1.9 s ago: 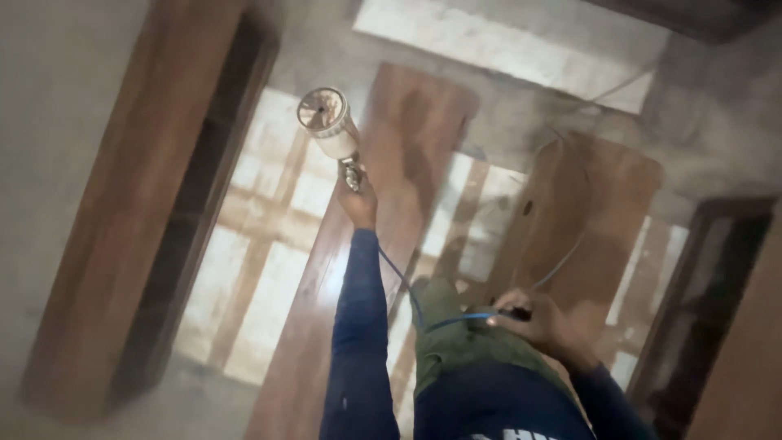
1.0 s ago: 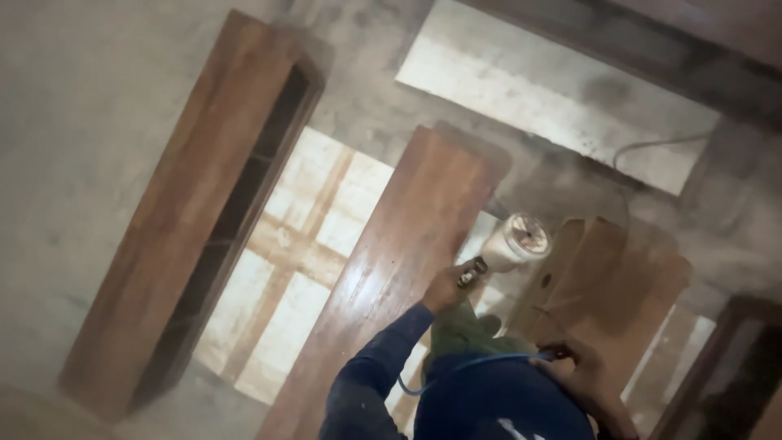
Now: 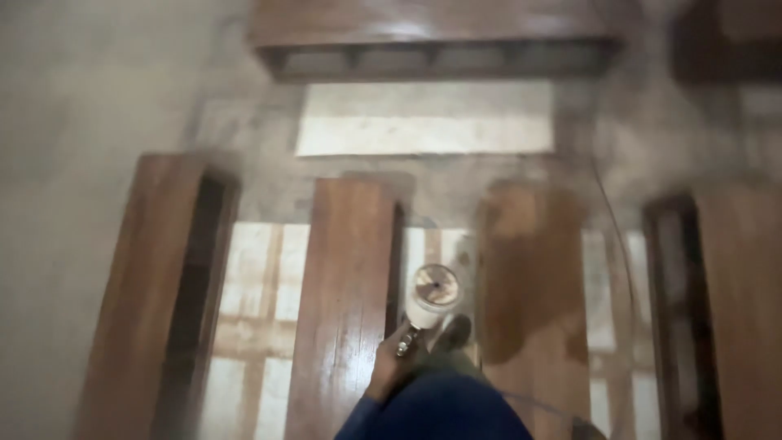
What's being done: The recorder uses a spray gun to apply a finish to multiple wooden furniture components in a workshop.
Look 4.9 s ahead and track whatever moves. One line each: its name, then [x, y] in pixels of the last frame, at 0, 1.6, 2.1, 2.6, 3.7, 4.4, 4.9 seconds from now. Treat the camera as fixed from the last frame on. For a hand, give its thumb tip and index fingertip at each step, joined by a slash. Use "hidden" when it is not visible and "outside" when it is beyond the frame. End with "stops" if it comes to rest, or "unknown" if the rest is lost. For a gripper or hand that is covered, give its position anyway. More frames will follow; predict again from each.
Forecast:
spray gun with white paint cup: [425, 310] outside outside outside outside [660, 428] outside
blue air hose: [535, 405] hidden hidden outside outside outside outside
left hand: [414, 343]/[414, 321] outside outside outside outside outside outside

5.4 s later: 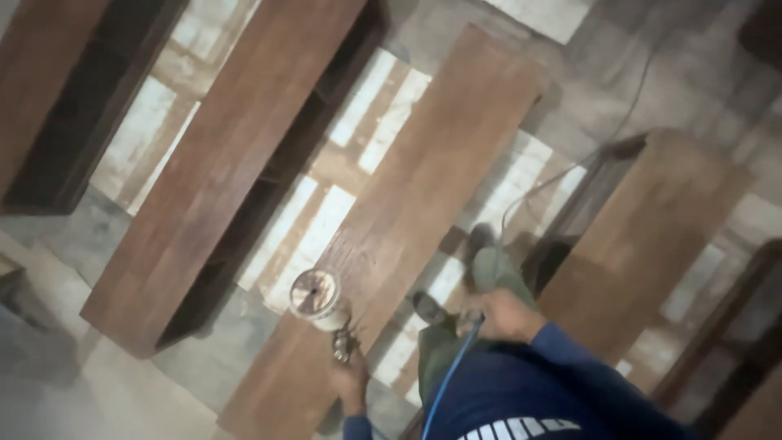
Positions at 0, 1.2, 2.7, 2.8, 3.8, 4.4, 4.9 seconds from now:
spray gun with white paint cup: [328, 314] [454, 28] outside outside [436, 103] [394, 181] [298, 368]
blue air hose: [452, 370] [550, 238] [437, 412] [429, 410] [522, 266] [507, 291] [446, 383]
left hand: [354, 341]/[351, 336] [480, 57]/[466, 50] outside outside [454, 138]/[445, 135] [417, 202]/[412, 203] [325, 366]/[326, 368]
right hand: [468, 320]/[467, 313] [606, 213]/[603, 205] [469, 336]/[461, 329] [465, 336]/[456, 330] [579, 255]/[583, 248] [552, 261]/[550, 256] [461, 329]/[463, 321]

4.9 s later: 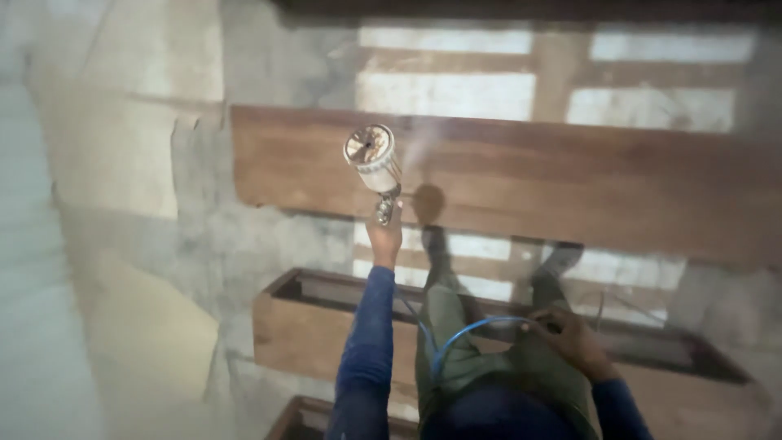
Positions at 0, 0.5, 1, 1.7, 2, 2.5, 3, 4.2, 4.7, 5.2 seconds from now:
spray gun with white paint cup: [379, 175] [206, 173] [314, 179] [771, 191] [760, 189] [451, 182] [207, 198] [729, 211] [691, 215] [378, 207]
blue air hose: [459, 334] [391, 335] [435, 343] [642, 356] [641, 337] [529, 386] [364, 337] [694, 406] [664, 398] [486, 367]
left hand: [400, 205]/[396, 205] [242, 194]/[234, 192] [339, 209]/[332, 205] [743, 237]/[733, 228] [721, 237]/[716, 226] [463, 218]/[454, 213] [247, 219]/[241, 216] [708, 256]/[692, 253] [679, 255]/[662, 246] [404, 238]/[398, 231]
right hand: [530, 329]/[532, 323] [482, 326]/[484, 316] [515, 329]/[517, 318] [687, 412]/[683, 405] [692, 390]/[683, 381] [552, 338]/[547, 322] [406, 298]/[395, 287] [774, 362]/[765, 359] [731, 344]/[729, 340] [521, 290]/[517, 280]

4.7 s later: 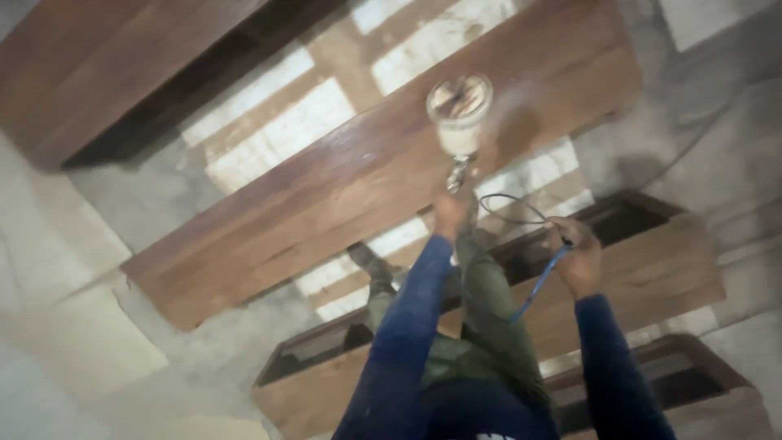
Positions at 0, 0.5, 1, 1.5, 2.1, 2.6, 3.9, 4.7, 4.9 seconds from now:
spray gun with white paint cup: [459, 133] [222, 293] [94, 393] [200, 325] [483, 144] [474, 149] [155, 375] [509, 147] [578, 123]
blue air hose: [525, 306] [385, 365] [283, 385] [348, 387] [521, 313] [502, 315] [310, 401] [504, 316] [516, 311]
left hand: [471, 174]/[462, 171] [257, 303]/[252, 299] [134, 382]/[129, 382] [232, 336]/[229, 334] [486, 189]/[477, 179] [473, 194]/[461, 184] [187, 373]/[182, 372] [500, 193]/[490, 179] [558, 174]/[548, 160]
right hand: [550, 225]/[553, 220] [374, 284]/[369, 276] [290, 339]/[287, 332] [364, 318]/[357, 305] [532, 271]/[540, 258] [516, 269]/[522, 259] [330, 352]/[317, 335] [527, 288]/[536, 279] [554, 283]/[556, 277]

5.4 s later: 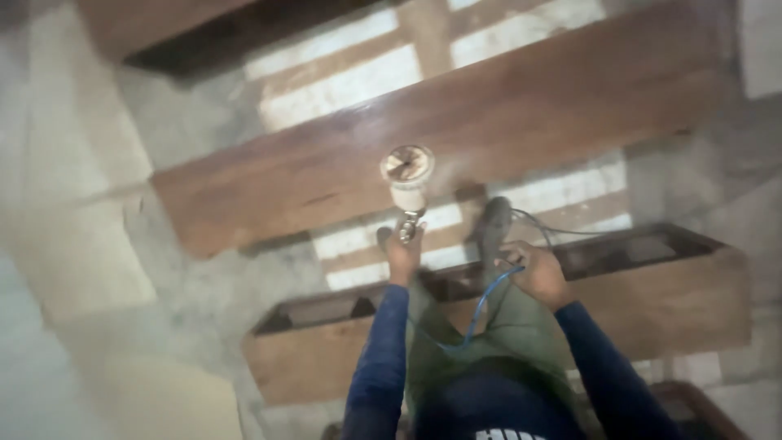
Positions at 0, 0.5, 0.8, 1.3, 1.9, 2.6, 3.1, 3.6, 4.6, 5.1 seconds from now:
spray gun with white paint cup: [409, 193] [192, 289] [127, 310] [303, 251] [686, 135] [400, 213] [191, 301] [173, 295] [701, 148] [561, 184]
blue air hose: [472, 330] [334, 368] [298, 355] [383, 362] [566, 290] [466, 346] [364, 379] [342, 381] [553, 294] [500, 298]
left hand: [423, 226]/[412, 219] [226, 300]/[224, 300] [168, 314]/[153, 318] [319, 277]/[314, 272] [654, 177]/[649, 160] [411, 247]/[399, 235] [226, 312]/[218, 311] [208, 308]/[196, 307] [659, 180]/[655, 163] [532, 214]/[532, 193]
right hand: [501, 266]/[504, 247] [350, 312]/[351, 295] [331, 322]/[329, 309] [407, 312]/[412, 295] [601, 293]/[607, 278] [494, 302]/[497, 281] [397, 337]/[393, 321] [382, 341]/[376, 322] [565, 300]/[574, 288] [529, 287]/[537, 275]

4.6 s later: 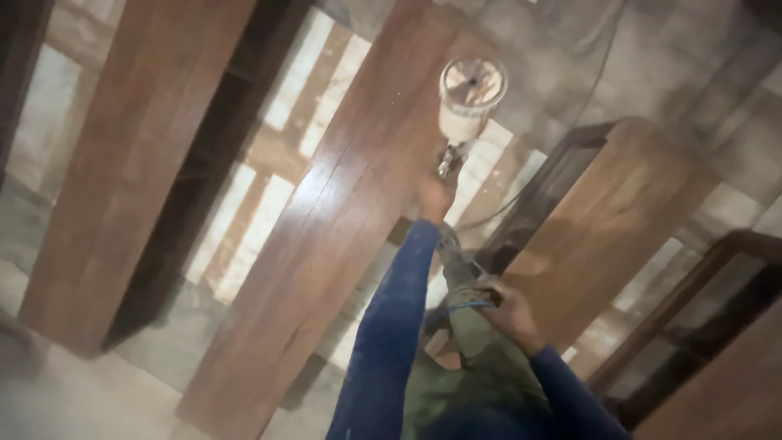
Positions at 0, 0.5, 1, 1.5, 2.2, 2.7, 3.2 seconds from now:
spray gun with white paint cup: [463, 119] [400, 218] [279, 416] outside outside outside [222, 303]
blue air hose: [457, 308] [418, 345] outside outside outside outside [343, 412]
left hand: [459, 162]/[448, 152] [399, 257]/[387, 241] [303, 427]/[298, 426] outside outside outside [254, 324]/[240, 319]
right hand: [469, 306]/[471, 289] [433, 319]/[436, 302] [371, 412]/[367, 387] outside outside/[313, 432] [329, 430]/[324, 410] [351, 375]/[355, 351]

